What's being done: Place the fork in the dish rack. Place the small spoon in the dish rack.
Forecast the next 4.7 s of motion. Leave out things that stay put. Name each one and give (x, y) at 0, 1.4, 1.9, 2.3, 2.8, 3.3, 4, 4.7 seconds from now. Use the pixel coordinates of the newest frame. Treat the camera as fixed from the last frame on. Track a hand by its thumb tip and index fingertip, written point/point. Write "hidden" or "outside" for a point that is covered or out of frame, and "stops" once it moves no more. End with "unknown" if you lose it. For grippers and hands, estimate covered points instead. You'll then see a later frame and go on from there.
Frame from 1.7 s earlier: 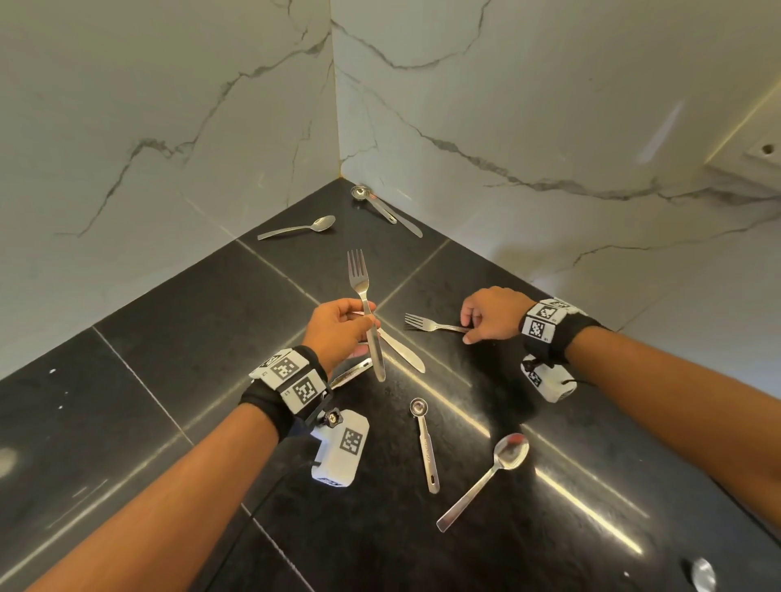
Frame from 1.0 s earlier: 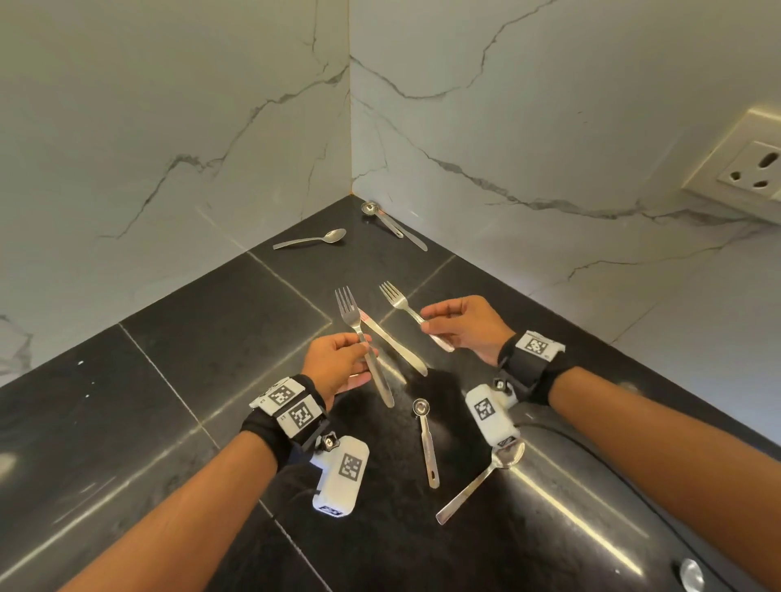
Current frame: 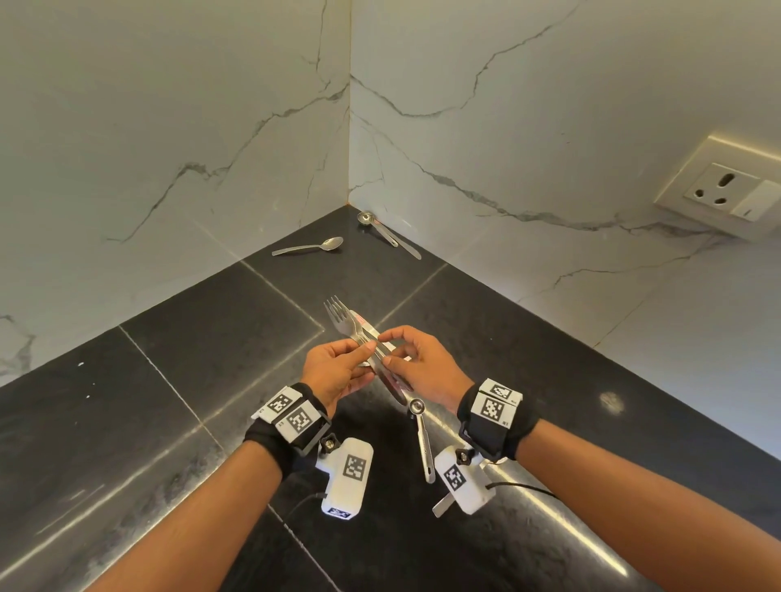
small steel spoon: (669, 586) (669, 586) (669, 586) (669, 586) (669, 586) (669, 586) outside (450, 529)
large steel spoon: (449, 499) (449, 499) (449, 499) (449, 499) (449, 499) (449, 499) (449, 499) (477, 467)

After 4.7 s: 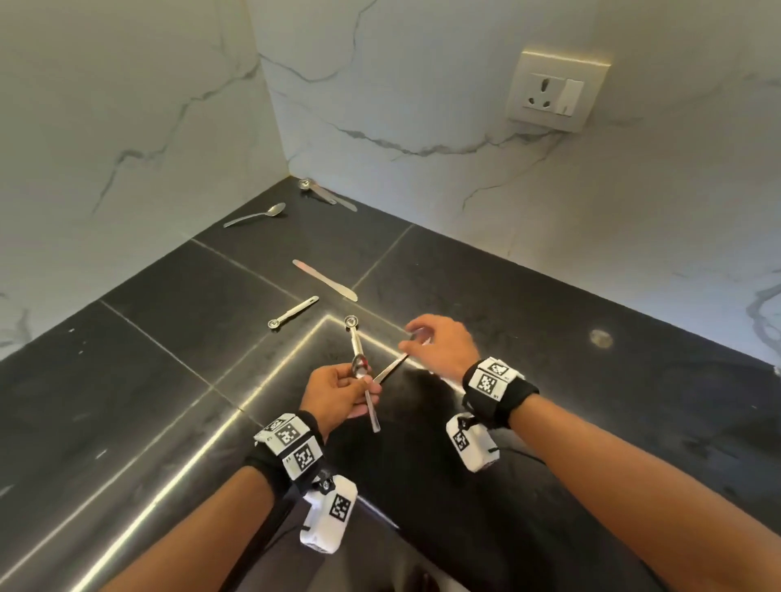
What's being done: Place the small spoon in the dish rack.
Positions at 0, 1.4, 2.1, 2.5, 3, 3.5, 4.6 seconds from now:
small steel spoon: (367, 393) (337, 287) (369, 261) (369, 261) (369, 262) (364, 257) (431, 275)
large steel spoon: (402, 359) (346, 295) (372, 268) (373, 267) (373, 268) (368, 263) (434, 278)
slim steel teaspoon: (256, 215) (256, 215) (261, 215) (266, 225) (277, 254) (302, 256) (431, 278)
left hand: (368, 379)/(372, 375) (330, 271)/(330, 278) (262, 221)/(260, 202) (264, 236)/(266, 232) (283, 254)/(274, 250) (306, 254)/(304, 255) (430, 297)/(429, 302)
right hand: (400, 342)/(407, 331) (333, 260)/(327, 266) (371, 259)/(371, 257) (371, 260)/(372, 258) (371, 264)/(371, 258) (362, 250)/(359, 255) (436, 265)/(421, 262)

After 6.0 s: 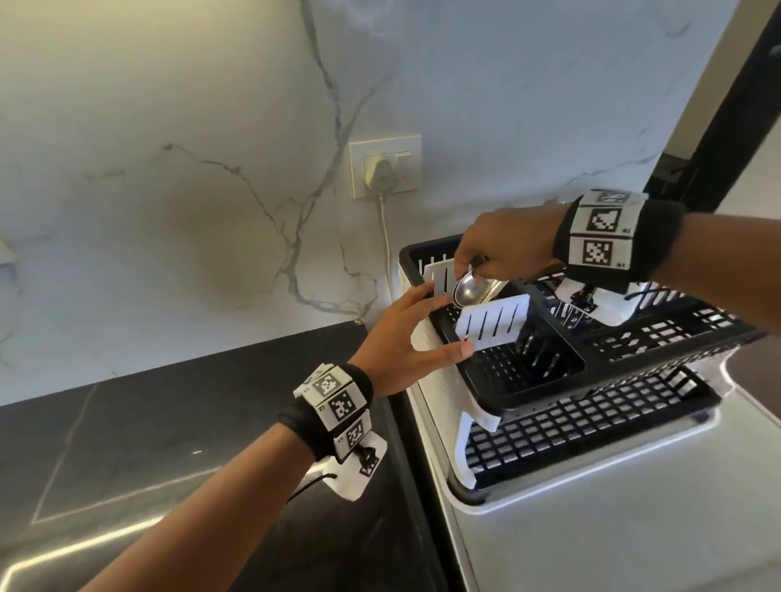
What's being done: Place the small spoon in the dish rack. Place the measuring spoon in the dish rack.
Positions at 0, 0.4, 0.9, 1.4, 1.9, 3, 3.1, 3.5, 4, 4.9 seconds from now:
small steel spoon: (476, 278) (464, 295) (470, 295) hidden hidden hidden hidden hidden hidden hidden
large steel spoon: (476, 278) (464, 295) (470, 295) hidden hidden hidden hidden hidden hidden hidden
slim steel teaspoon: (476, 278) (464, 295) (470, 295) hidden hidden hidden hidden hidden hidden hidden
left hand: (468, 348)/(453, 294) (465, 350)/(451, 302) (464, 344)/(450, 298) (286, 429)/(288, 402) outside outside outside outside outside outside
right hand: (469, 274)/(455, 280) (461, 298)/(454, 311) (462, 278)/(444, 298) (291, 320)/(285, 324) outside outside outside outside outside outside

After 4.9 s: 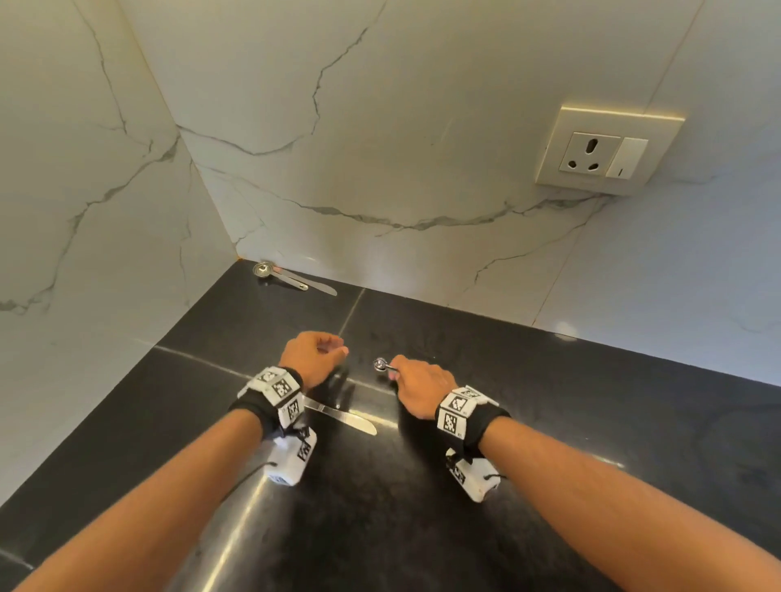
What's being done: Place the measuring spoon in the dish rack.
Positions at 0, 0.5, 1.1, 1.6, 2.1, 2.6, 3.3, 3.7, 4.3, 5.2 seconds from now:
medium steel measuring spoon: (393, 369) (400, 345) (413, 341) (443, 359) (475, 402) (557, 439) outside outside outside hidden
small steel measuring spoon: (393, 369) (400, 343) (413, 341) (444, 359) (477, 403) (562, 442) outside hidden hidden hidden
large steel measuring spoon: (279, 276) (279, 276) (403, 380) (440, 413) (472, 404) (552, 440) outside hidden hidden hidden
left hand: (340, 346)/(336, 337) (314, 301)/(301, 284) (405, 367)/(395, 341) (424, 381)/(427, 372) (449, 389)/(449, 386) (522, 431)/(524, 425) outside outside outside outside
right hand: (399, 371)/(397, 373) (404, 348)/(404, 351) (414, 344)/(408, 352) (448, 361)/(438, 368) (481, 402)/(466, 408) (556, 436)/(553, 441) outside outside outside outside

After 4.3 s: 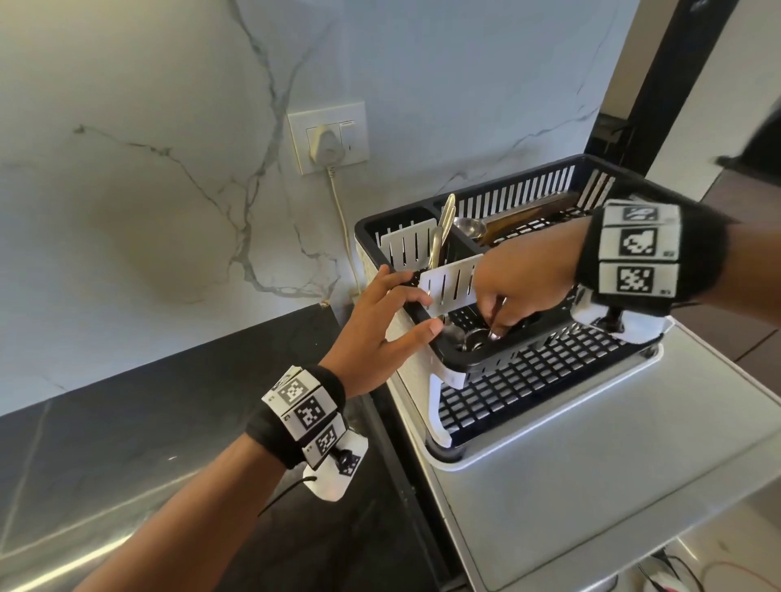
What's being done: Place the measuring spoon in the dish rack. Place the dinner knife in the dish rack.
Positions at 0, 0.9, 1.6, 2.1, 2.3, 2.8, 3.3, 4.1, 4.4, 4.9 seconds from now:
small steel measuring spoon: (494, 317) (506, 329) stops
left hand: (436, 324)/(435, 304) (426, 322)/(426, 291) outside outside outside outside outside outside outside outside
right hand: (489, 330)/(494, 333) (436, 269)/(428, 272) (97, 558)/(86, 538) outside outside outside outside outside outside outside

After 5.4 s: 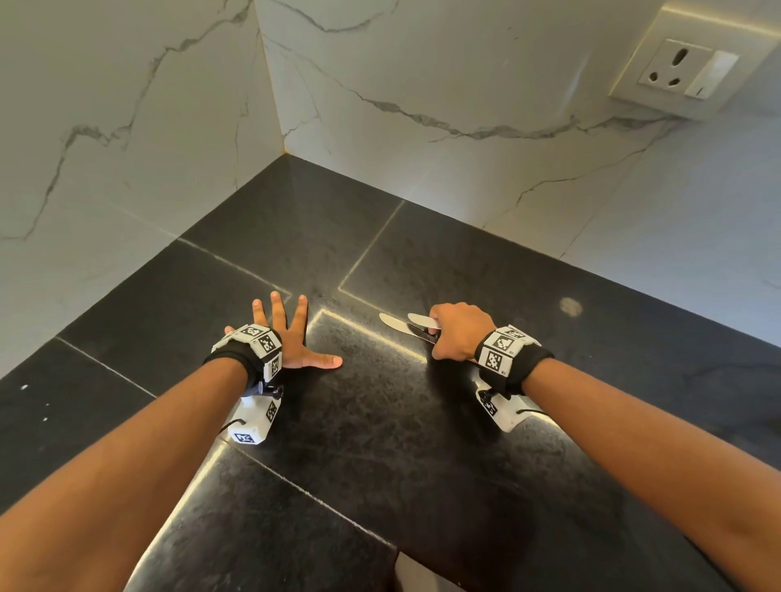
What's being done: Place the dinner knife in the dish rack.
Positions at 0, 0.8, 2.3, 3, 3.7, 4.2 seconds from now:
dinner knife with pink sticker: (433, 336) (444, 335) (738, 452) outside outside outside
dinner knife with pink sticker: (445, 327) (460, 332) (730, 448) outside outside outside
left hand: (343, 358)/(301, 299) (346, 360)/(304, 300) (758, 446)/(760, 428) outside outside outside
right hand: (433, 352)/(434, 330) (452, 356)/(455, 346) outside/(754, 435) outside outside outside

